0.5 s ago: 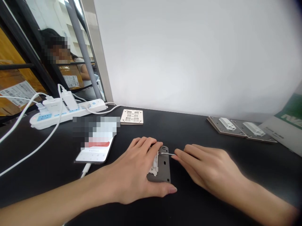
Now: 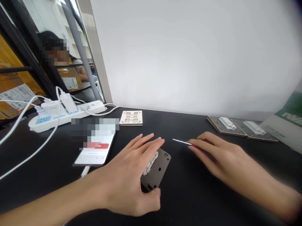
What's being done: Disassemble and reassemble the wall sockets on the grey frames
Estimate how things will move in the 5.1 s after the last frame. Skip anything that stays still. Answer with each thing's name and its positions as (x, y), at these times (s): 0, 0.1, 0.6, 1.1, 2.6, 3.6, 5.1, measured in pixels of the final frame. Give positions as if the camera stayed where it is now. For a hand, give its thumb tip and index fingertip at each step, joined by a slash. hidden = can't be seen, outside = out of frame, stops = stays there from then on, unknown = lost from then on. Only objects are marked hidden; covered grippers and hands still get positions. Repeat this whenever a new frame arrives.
grey socket frame with white housing: (153, 168) (153, 167) (153, 161) (156, 162) (159, 164) (159, 163) (147, 151)
red and purple screwdriver: (192, 145) (195, 143) (206, 146) (209, 150) stops
white plastic socket cover: (151, 163) (153, 159) (153, 158) (158, 158) hidden hidden (170, 146)
left hand: (159, 194)/(163, 141) (159, 190)/(160, 138) (159, 183)/(156, 137) (161, 178)/(155, 134) (173, 193)/(163, 157) (175, 186)/(162, 151) (157, 165)/(148, 137)
right hand: (193, 150)/(188, 145) (198, 147)/(193, 142) (198, 145)/(195, 136) (168, 171)/(161, 169) (179, 173)/(170, 179) (177, 173)/(154, 168) (179, 153)/(171, 149)

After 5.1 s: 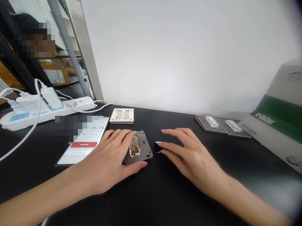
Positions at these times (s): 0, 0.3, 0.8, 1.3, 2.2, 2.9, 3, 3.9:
grey socket frame with white housing: (136, 148) (135, 149) (135, 150) (137, 156) (139, 153) stops
white plastic socket cover: (159, 143) (161, 145) (158, 145) (158, 145) (167, 138) (166, 129) stops
small brass contact strip: (134, 146) (133, 147) (133, 150) (134, 154) (137, 151) (139, 153) (138, 151) (168, 135)
brass screw terminal: (136, 151) (135, 151) (135, 154) (137, 159) (140, 156) (142, 159) (142, 159) (141, 157)
left hand: (145, 161)/(138, 134) (146, 164)/(139, 135) (145, 168)/(139, 137) (147, 179)/(140, 140) (145, 170)/(141, 136) (150, 174)/(141, 128) (150, 175)/(141, 128) (149, 168)/(142, 130)
right hand: (167, 150)/(160, 145) (161, 151)/(159, 154) (172, 143)/(171, 145) (143, 130)/(149, 131) (170, 142)/(168, 141) (154, 147)/(149, 149) (145, 149)/(145, 156) (174, 133)/(171, 135)

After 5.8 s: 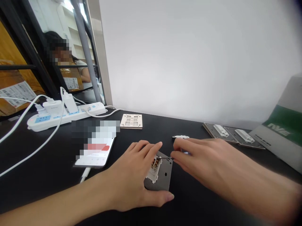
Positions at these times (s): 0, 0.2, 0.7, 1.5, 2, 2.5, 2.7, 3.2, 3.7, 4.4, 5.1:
grey socket frame with white housing: (156, 171) (156, 171) (157, 172) (155, 173) (154, 172) (144, 146) (141, 140) stops
red and purple screwdriver: (176, 158) (177, 154) (180, 144) (157, 158) (158, 160) (183, 147) (183, 150) (182, 151) (183, 160) (181, 151) (179, 155)
brass screw terminal: (157, 162) (156, 162) (155, 165) hidden hidden (166, 153) (167, 156) (159, 153) (157, 151) (153, 149) (154, 151)
left hand: (173, 200)/(161, 145) (176, 202)/(165, 156) (175, 202)/(162, 143) (177, 198)/(157, 138) (176, 196)/(155, 135) (159, 153)/(159, 135) (160, 156)/(169, 151) (157, 156)/(161, 154) (162, 161)/(164, 160) (149, 150)/(156, 149) (150, 154)/(155, 152)
right hand: (194, 166)/(181, 168) (183, 165)/(177, 168) (180, 150)/(179, 154) (162, 173)/(170, 170) (156, 170)/(169, 174) (170, 147)/(178, 162) (171, 150)/(174, 165) (169, 150)/(171, 165) (166, 163)/(168, 171) (182, 153)/(175, 156) (181, 159)/(173, 157)

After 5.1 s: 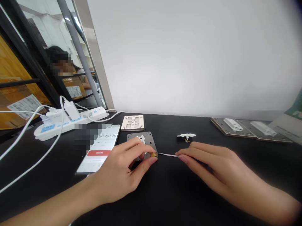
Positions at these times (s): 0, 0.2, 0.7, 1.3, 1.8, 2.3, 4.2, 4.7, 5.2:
red and purple screwdriver: (182, 157) (182, 158) (181, 161) (180, 163) (181, 159) hidden (182, 161) stops
left hand: (150, 158)/(155, 155) (150, 158)/(157, 155) (151, 159)/(159, 155) (146, 161)/(153, 157) (148, 158)/(150, 157) (144, 161)/(149, 162) (136, 155)/(146, 155) (139, 156)/(145, 158) (143, 159)/(146, 161)
right hand: (185, 161)/(177, 159) (185, 161)/(175, 158) (185, 166)/(175, 159) (183, 168)/(177, 163) (185, 166)/(178, 156) unknown

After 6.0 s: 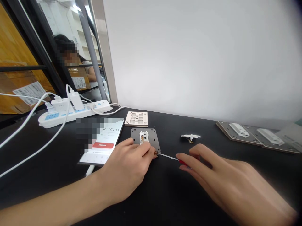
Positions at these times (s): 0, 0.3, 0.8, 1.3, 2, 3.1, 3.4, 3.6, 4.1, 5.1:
brass screw terminal: (156, 153) (155, 152) (156, 153) (156, 151) (163, 156) (179, 152) (175, 152) (177, 150) (176, 149) (198, 146)
left hand: (148, 154)/(152, 155) (148, 154)/(150, 156) (148, 154)/(150, 155) (151, 152)/(151, 156) (157, 156)/(159, 154) (175, 151)/(171, 156) (173, 151)/(166, 157) (174, 150)/(167, 156) (172, 148)/(167, 155) (197, 144)/(185, 150)
right hand: (192, 169)/(180, 159) (189, 169)/(180, 163) (192, 168)/(178, 159) (187, 164)/(180, 154) (180, 157)/(178, 152) (187, 149)/(179, 147) (181, 151)/(177, 155) (185, 152)/(177, 152) (182, 150)/(175, 149) (200, 145)/(203, 150)

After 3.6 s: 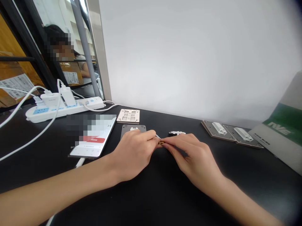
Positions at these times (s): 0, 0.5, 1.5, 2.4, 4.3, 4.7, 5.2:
grey socket frame with white housing: (134, 131) (134, 131) (134, 131) (134, 131) (134, 131) (140, 149) (141, 152)
red and purple screwdriver: (171, 152) (171, 152) (171, 152) (171, 152) (174, 142) (172, 143) (170, 153)
brass screw terminal: (160, 143) (160, 142) (181, 141) (183, 139) hidden hidden (173, 138)
left hand: (159, 143)/(153, 149) (158, 141)/(154, 148) (181, 139)/(171, 144) (178, 138)/(174, 141) (131, 132)/(138, 117) (140, 170)/(147, 129) (145, 169)/(149, 131)
right hand: (168, 145)/(162, 145) (166, 143)/(160, 143) (184, 140)/(187, 144) (183, 142)/(185, 147) (175, 150)/(170, 140) (176, 148)/(165, 139) (171, 156)/(166, 148)

